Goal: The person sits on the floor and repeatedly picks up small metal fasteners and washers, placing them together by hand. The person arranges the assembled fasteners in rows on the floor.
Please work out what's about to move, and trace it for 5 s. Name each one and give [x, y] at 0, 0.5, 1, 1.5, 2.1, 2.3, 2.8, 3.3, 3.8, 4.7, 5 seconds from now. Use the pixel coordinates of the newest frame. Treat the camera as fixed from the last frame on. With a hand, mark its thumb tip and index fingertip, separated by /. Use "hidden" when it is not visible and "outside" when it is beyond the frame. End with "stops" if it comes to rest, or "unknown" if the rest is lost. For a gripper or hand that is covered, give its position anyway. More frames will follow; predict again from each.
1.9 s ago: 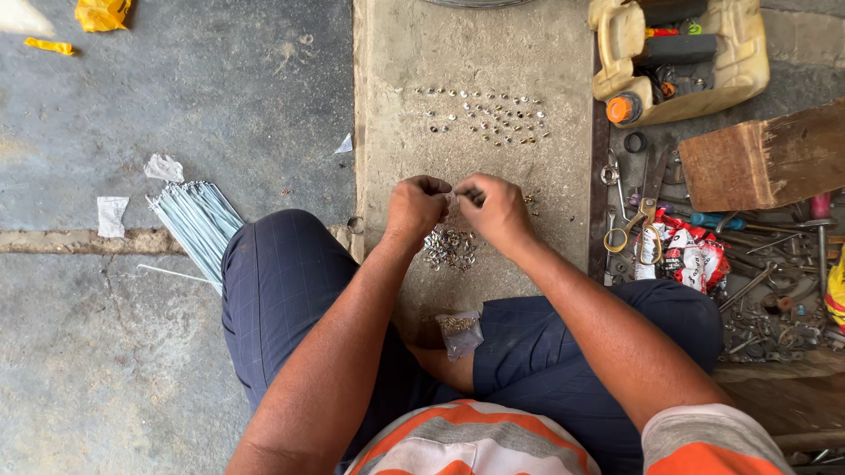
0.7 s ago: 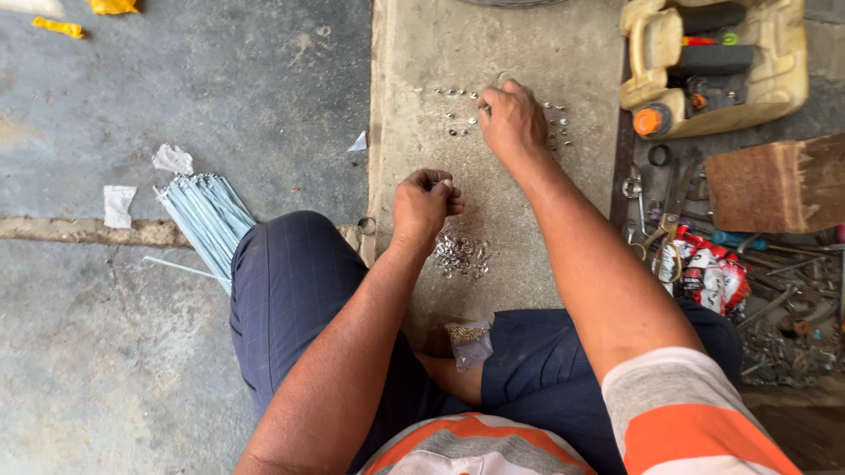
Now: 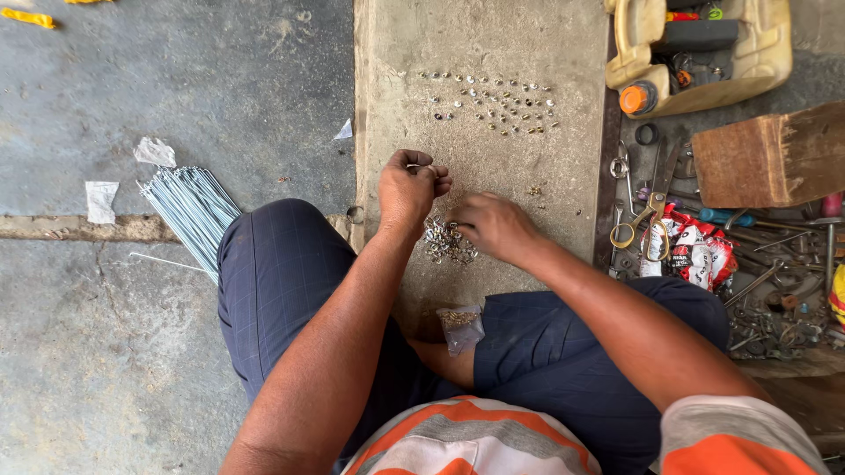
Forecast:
small metal fastener with washer: hidden [447, 176] [452, 181] [457, 103] hidden hidden hidden hidden hidden hidden hidden
small metal fastener with washer: hidden hidden hidden hidden hidden hidden [461, 179] [441, 175] [477, 116] hidden hidden
left hand: [428, 167]/[429, 161] [447, 171]/[444, 180] [448, 174]/[448, 185] [432, 179]/[440, 176] [421, 163]/[420, 163] [430, 162]/[429, 170] [443, 172]/[441, 184] [437, 166]/[440, 181] [432, 164]/[438, 172] [446, 167]/[440, 171] [452, 180]/[449, 185]
right hand: [457, 232]/[454, 222] [472, 199]/[469, 193] [459, 186]/[457, 178] [462, 104]/[463, 100] [468, 173]/[465, 167] [490, 183]/[487, 173] [466, 183]/[470, 182] [445, 179]/[445, 173] [482, 121]/[484, 115] [478, 232]/[478, 223] [478, 217]/[482, 213]

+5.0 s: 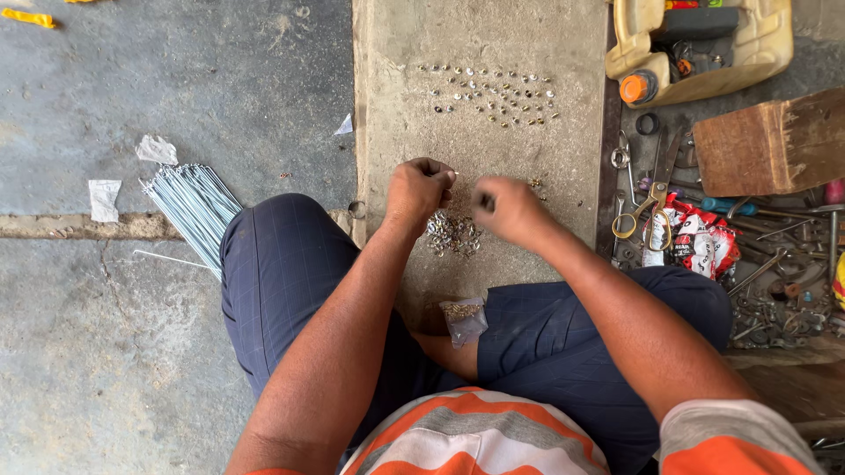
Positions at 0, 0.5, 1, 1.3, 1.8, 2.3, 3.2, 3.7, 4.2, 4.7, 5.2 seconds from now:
small metal fastener with washer: [454, 173] [459, 179] [466, 110] hidden hidden hidden hidden hidden hidden hidden hidden
small metal fastener with washer: hidden hidden hidden hidden hidden [461, 176] [485, 120] hidden hidden hidden hidden
left hand: [451, 172]/[448, 178] [454, 176]/[459, 185] [432, 171]/[440, 170] [426, 163]/[434, 156] [440, 167]/[439, 164] [459, 171]/[456, 180] [442, 166]/[444, 171] [441, 170]/[440, 165] [456, 176]/[452, 178] [464, 185]/[462, 181] [466, 190]/[462, 183]
right hand: [477, 209]/[481, 205] [468, 185]/[468, 179] [470, 117]/[475, 115] [478, 134]/[481, 122] [473, 221]/[472, 217] [467, 178]/[466, 171] [486, 132]/[490, 123] [476, 236]/[474, 217] [481, 228]/[483, 224] [477, 191]/[475, 181] [476, 199]/[476, 193]

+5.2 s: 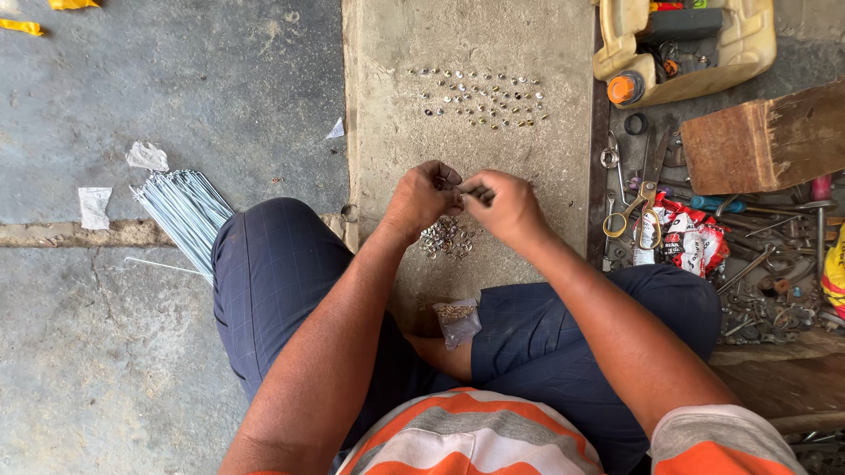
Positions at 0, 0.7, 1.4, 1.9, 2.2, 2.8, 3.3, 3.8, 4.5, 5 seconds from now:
small metal fastener with washer: [458, 190] [487, 135] stops
small metal fastener with washer: hidden hidden hidden [451, 182] [452, 182] [460, 145] [465, 129] hidden hidden hidden
left hand: [459, 193]/[454, 185] [445, 171]/[441, 178] [450, 179]/[447, 186] [451, 177]/[450, 186] [449, 176]/[448, 183] [427, 178]/[439, 178] [428, 162]/[430, 164] [432, 167]/[433, 166] [449, 173]/[450, 178] [445, 172]/[450, 179]
right hand: [469, 201]/[469, 195] [490, 147]/[494, 130] [473, 242]/[476, 229] [467, 184]/[466, 179] [459, 185]/[458, 179] [458, 151]/[461, 147] [471, 143]/[474, 131] [464, 231]/[469, 221] [461, 178]/[459, 173] [458, 183]/[458, 175]

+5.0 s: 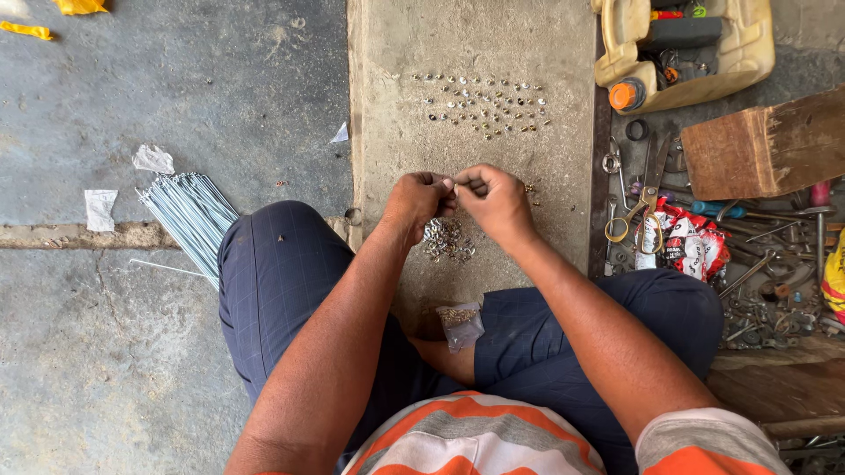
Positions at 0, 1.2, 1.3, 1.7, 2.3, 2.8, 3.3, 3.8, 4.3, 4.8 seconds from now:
small metal fastener with washer: hidden hidden hidden hidden [457, 193] [454, 194] [461, 177] [476, 138] stops
left hand: [447, 178]/[452, 186] [441, 175]/[442, 176] [441, 178]/[442, 179] [442, 182]/[443, 184] [454, 195]/[452, 189] [450, 195]/[454, 188] [433, 185]/[445, 183] [418, 177]/[422, 172] [431, 180]/[433, 174] [444, 186]/[442, 194]
right hand: [460, 190]/[460, 182] [463, 230]/[461, 223] [462, 227]/[462, 222] [464, 228]/[463, 222] [465, 196]/[460, 189] [460, 202]/[458, 194] [467, 183]/[467, 178] [478, 149]/[481, 139] [462, 219]/[468, 212] [456, 187]/[452, 182]

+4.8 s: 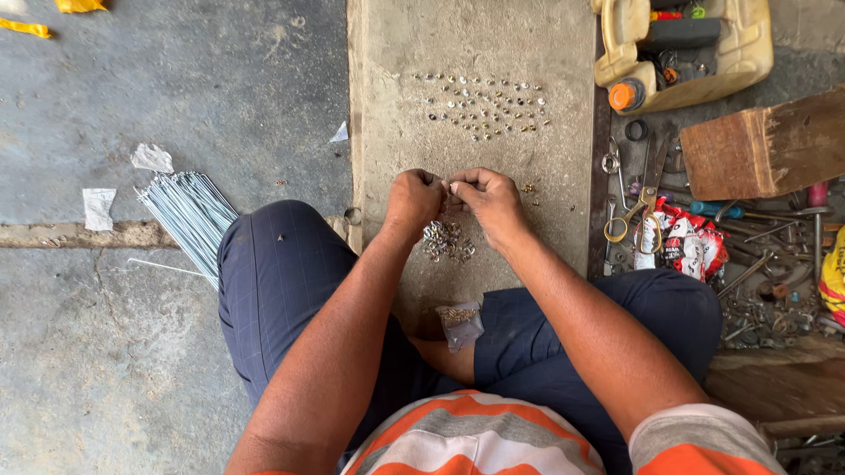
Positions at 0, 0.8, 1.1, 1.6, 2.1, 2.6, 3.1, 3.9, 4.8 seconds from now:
small metal fastener with washer: [446, 183] [517, 139] hidden hidden hidden hidden hidden hidden hidden
small metal fastener with washer: hidden hidden hidden hidden [458, 193] [457, 193] [500, 159] hidden hidden
left hand: [444, 185]/[441, 193] [437, 188]/[443, 184] [441, 176]/[440, 183] [436, 176]/[435, 174] [457, 186]/[454, 197] [456, 187]/[456, 197] [441, 193]/[451, 191] [443, 187]/[447, 184] [456, 197]/[451, 188]
right hand: [456, 186]/[451, 181] [519, 142]/[524, 139] [502, 168]/[504, 155] [459, 238]/[464, 229] [466, 200]/[467, 197] [464, 200]/[462, 192] [500, 165]/[503, 159] [458, 235]/[463, 224] [465, 203]/[462, 196]

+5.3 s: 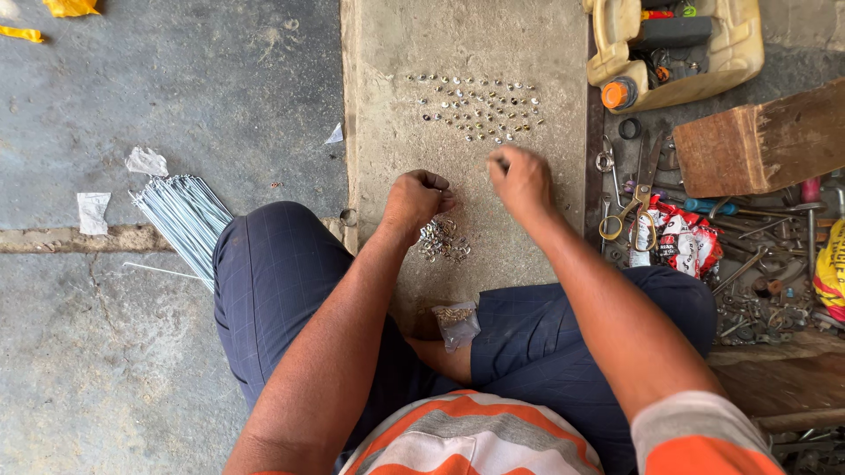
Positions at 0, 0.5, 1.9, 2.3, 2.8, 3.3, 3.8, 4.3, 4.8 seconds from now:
small metal fastener with washer: hidden hidden [447, 185] [512, 148] stops
small metal fastener with washer: hidden hidden hidden hidden hidden [453, 188] [453, 189] [451, 193] [525, 146]
left hand: [441, 191]/[445, 188] [451, 178]/[441, 183] [440, 181]/[447, 190] [437, 189]/[449, 186] [445, 178]/[443, 185] [449, 187]/[447, 194] [449, 191]/[445, 188] [446, 194]/[443, 189] [449, 182]/[447, 193]
right hand: [489, 167]/[492, 162] [468, 199]/[468, 194] [456, 198]/[457, 190] [512, 153]/[519, 148] [454, 230]/[459, 221] [465, 197]/[464, 189] [461, 194]/[459, 189] [457, 201]/[456, 194] [527, 148]/[530, 141]

